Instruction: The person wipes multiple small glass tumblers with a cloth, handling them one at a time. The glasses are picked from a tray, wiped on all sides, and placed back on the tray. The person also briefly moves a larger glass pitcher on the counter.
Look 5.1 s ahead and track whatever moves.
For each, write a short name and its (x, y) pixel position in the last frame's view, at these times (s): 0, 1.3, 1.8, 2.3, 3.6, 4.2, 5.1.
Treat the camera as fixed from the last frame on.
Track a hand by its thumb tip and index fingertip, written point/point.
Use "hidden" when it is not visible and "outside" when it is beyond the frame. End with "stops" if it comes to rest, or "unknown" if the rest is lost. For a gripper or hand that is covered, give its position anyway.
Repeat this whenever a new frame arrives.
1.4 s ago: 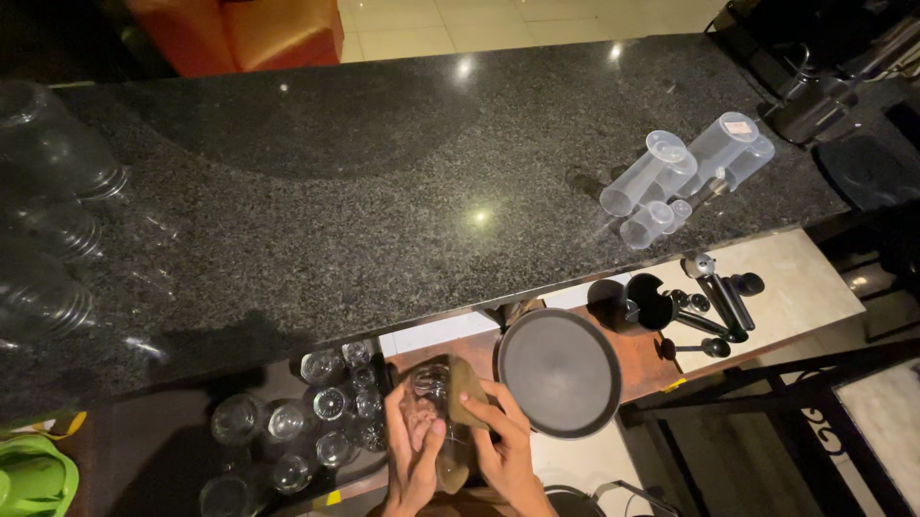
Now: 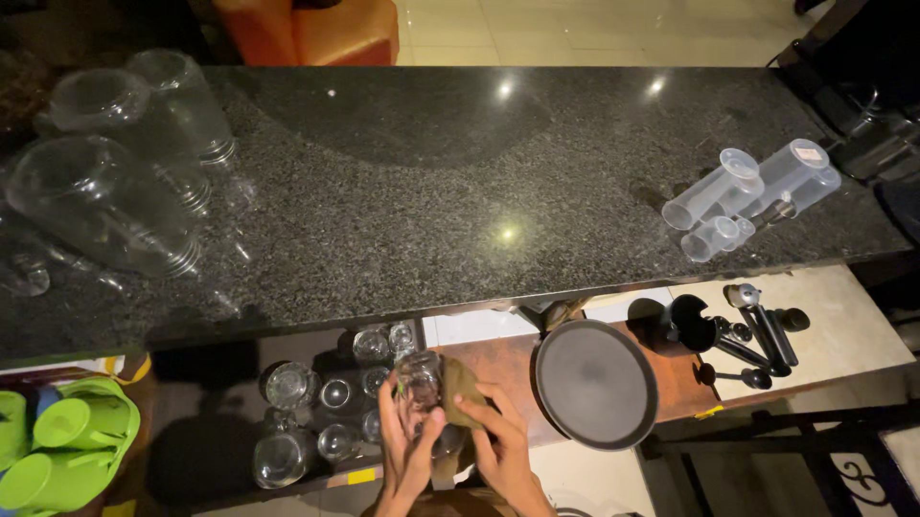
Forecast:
small clear glass tumbler: (423, 398) (401, 392) (446, 400) (430, 388) (421, 392) (425, 407) (431, 403)
olive-brown cloth: (459, 398) (448, 415) (476, 396) (475, 412) (461, 411) (452, 402) (462, 390)
left hand: (438, 410)/(406, 369) (401, 398)/(392, 372) (454, 411)/(437, 370) (449, 396)/(420, 364) (419, 393)/(405, 369) (422, 404)/(412, 370) (428, 394)/(428, 378)
right hand: (474, 422)/(458, 401) (465, 442)/(443, 417) (489, 417)/(476, 386) (492, 438)/(475, 409) (476, 438)/(456, 412) (471, 409)/(456, 382) (477, 410)/(463, 383)

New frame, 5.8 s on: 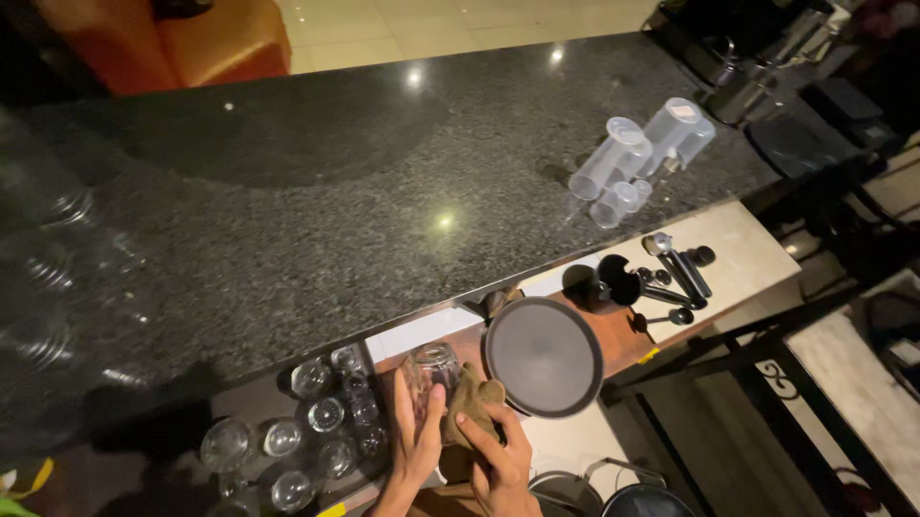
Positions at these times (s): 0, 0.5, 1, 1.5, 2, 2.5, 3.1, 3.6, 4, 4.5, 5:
small clear glass tumbler: (436, 388) (486, 376) (497, 350) (544, 365) (536, 347) (550, 356) (547, 363) (537, 371) (529, 384) (524, 382) (512, 382)
olive-brown cloth: (470, 409) (522, 388) (541, 381) (577, 361) (569, 369) (583, 365) (579, 372) (574, 383) (561, 376) (560, 383) (553, 387)
left hand: (437, 390)/(414, 357) (498, 382)/(470, 348) (509, 358)/(477, 329) (549, 382)/(530, 343) (548, 356)/(528, 331) (561, 366)/(537, 334) (570, 373)/(538, 335) (554, 384)/(519, 349) (532, 391)/(507, 364) (521, 390)/(510, 364) (502, 384)/(483, 354)
right hand: (479, 451)/(462, 415) (530, 413)/(527, 383) (549, 412)/(539, 385) (586, 382)/(584, 351) (585, 403)/(574, 372) (588, 391)/(582, 364) (591, 392)/(584, 369) (582, 411)/(574, 385) (572, 393)/(562, 369) (572, 406)/(563, 381) (570, 415)/(554, 390)

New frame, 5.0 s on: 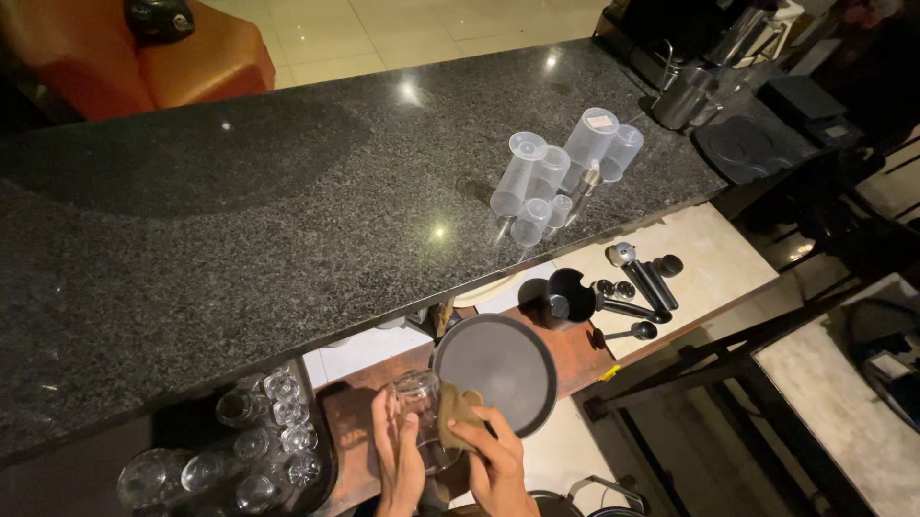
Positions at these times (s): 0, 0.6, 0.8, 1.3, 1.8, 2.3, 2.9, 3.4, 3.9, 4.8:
small clear glass tumbler: (418, 414) (426, 414) (428, 414) (410, 403) (442, 411) (426, 401) (459, 411) (430, 393) (457, 402) (448, 402)
olive-brown cloth: (457, 419) (457, 412) (458, 409) (455, 427) (471, 404) (468, 421) (489, 397) (473, 413) (486, 400) (480, 398)
left hand: (411, 415)/(397, 382) (433, 419)/(420, 392) (432, 417)/(420, 388) (411, 398)/(398, 373) (441, 416)/(435, 386) (422, 395)/(424, 382) (470, 416)/(462, 385) (439, 389)/(432, 375) (460, 399)/(456, 377) (449, 394)/(446, 376)
right hand: (476, 449)/(454, 424) (473, 433)/(456, 408) (473, 420)/(460, 395) (470, 456)/(453, 431) (485, 424)/(472, 397) (483, 455)/(464, 430) (502, 419)/(492, 391) (488, 447)/(471, 423) (498, 425)/(485, 398) (495, 419)/(479, 396)

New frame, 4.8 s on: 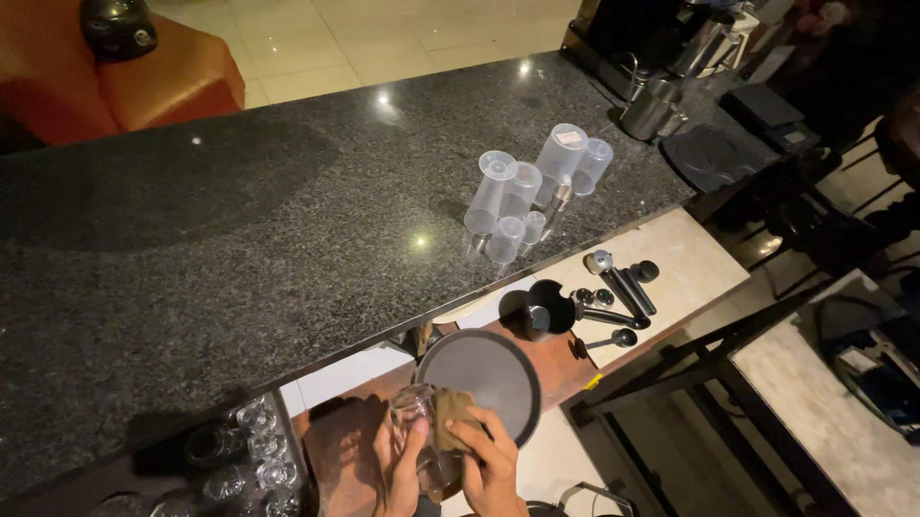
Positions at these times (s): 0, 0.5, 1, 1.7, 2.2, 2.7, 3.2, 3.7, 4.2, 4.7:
small clear glass tumbler: (421, 429) (382, 417) (408, 428) (368, 424) (392, 436) (362, 422) (381, 429) (362, 422) (327, 449) (303, 468)
olive-brown cloth: (453, 424) (430, 437) (436, 418) (410, 433) (419, 415) (412, 443) (413, 415) (403, 421) (369, 446) (316, 448)
left hand: (422, 420)/(420, 401) (384, 409)/(363, 394) (403, 421)/(395, 399) (364, 417)/(355, 398) (404, 435)/(388, 406) (361, 414)/(350, 395) (385, 430)/(365, 409) (358, 418)/(338, 404) (327, 447)/(307, 434) (297, 473)/(298, 450)
right hand: (469, 444)/(452, 422) (450, 463)/(430, 447) (451, 440)/(430, 416) (430, 459)/(406, 445) (437, 426)/(418, 408) (435, 459)/(412, 446) (431, 429)/(411, 412) (427, 441)/(406, 426) (390, 459)/(364, 446) (340, 456)/(310, 445)

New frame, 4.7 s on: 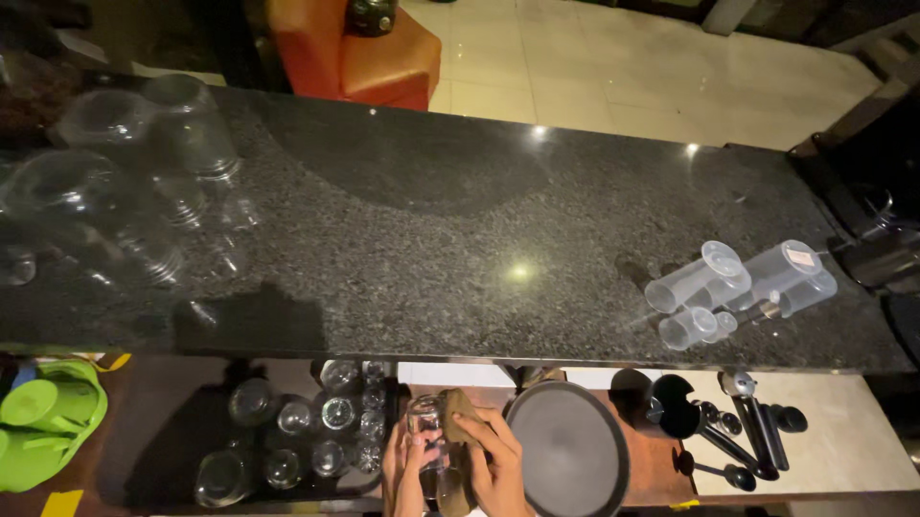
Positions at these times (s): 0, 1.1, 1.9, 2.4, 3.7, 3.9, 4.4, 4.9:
small clear glass tumbler: (430, 432) (393, 421) (375, 434) (360, 423) (369, 425) (386, 434) (360, 430) (357, 426)
olive-brown cloth: (459, 424) (426, 412) (407, 422) (396, 435) (404, 447) (412, 430) (401, 447) (392, 447)
left hand: (417, 432)/(418, 412) (404, 433)/(393, 398) (385, 443)/(378, 409) (361, 421)/(367, 403) (365, 428)/(369, 400) (376, 441)/(384, 406) (349, 425)/(351, 393) (363, 433)/(355, 397)
right hand: (473, 441)/(457, 418) (438, 439)/(429, 414) (410, 452)/(398, 426) (405, 476)/(383, 457) (416, 473)/(400, 451) (427, 454)/(414, 426) (413, 475)/(404, 452) (397, 478)/(387, 454)

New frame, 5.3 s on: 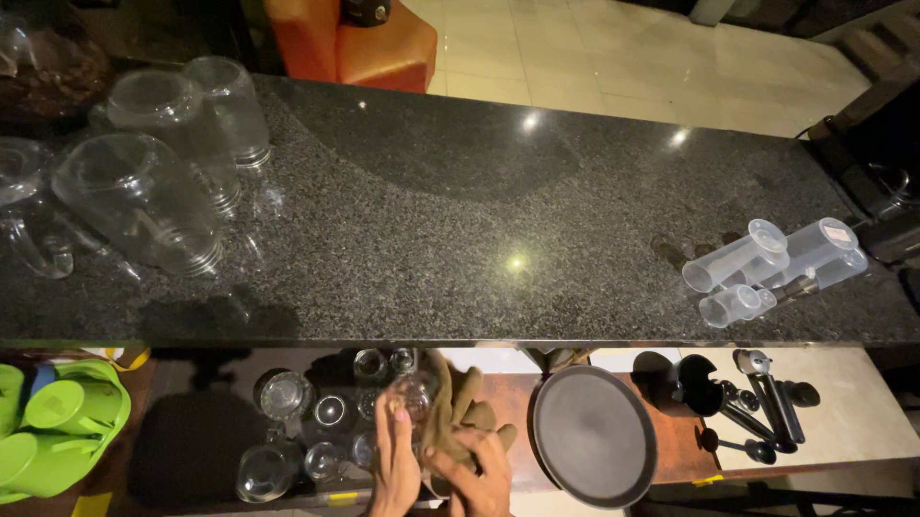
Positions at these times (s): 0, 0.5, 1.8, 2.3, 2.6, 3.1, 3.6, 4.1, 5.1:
small clear glass tumbler: (411, 408) (424, 410) (418, 415) (410, 417) (426, 428) (421, 430) (428, 429) (429, 428) (403, 413)
olive-brown cloth: (459, 415) (459, 413) (457, 421) (451, 435) (461, 421) (461, 437) (465, 416) (465, 414) (449, 427)
left hand: (396, 409)/(402, 387) (417, 422)/(412, 391) (424, 417)/(405, 389) (417, 424)/(395, 393) (429, 438)/(412, 398) (426, 430)/(417, 399) (447, 441)/(420, 392) (441, 437)/(428, 392) (405, 413)/(410, 398)
right hand: (446, 474)/(436, 450) (457, 454)/(447, 425) (466, 449)/(455, 422) (453, 470)/(442, 449) (470, 445)/(454, 419) (471, 463)/(451, 438) (478, 436)/(464, 404) (477, 438)/(464, 405) (443, 473)/(428, 439)

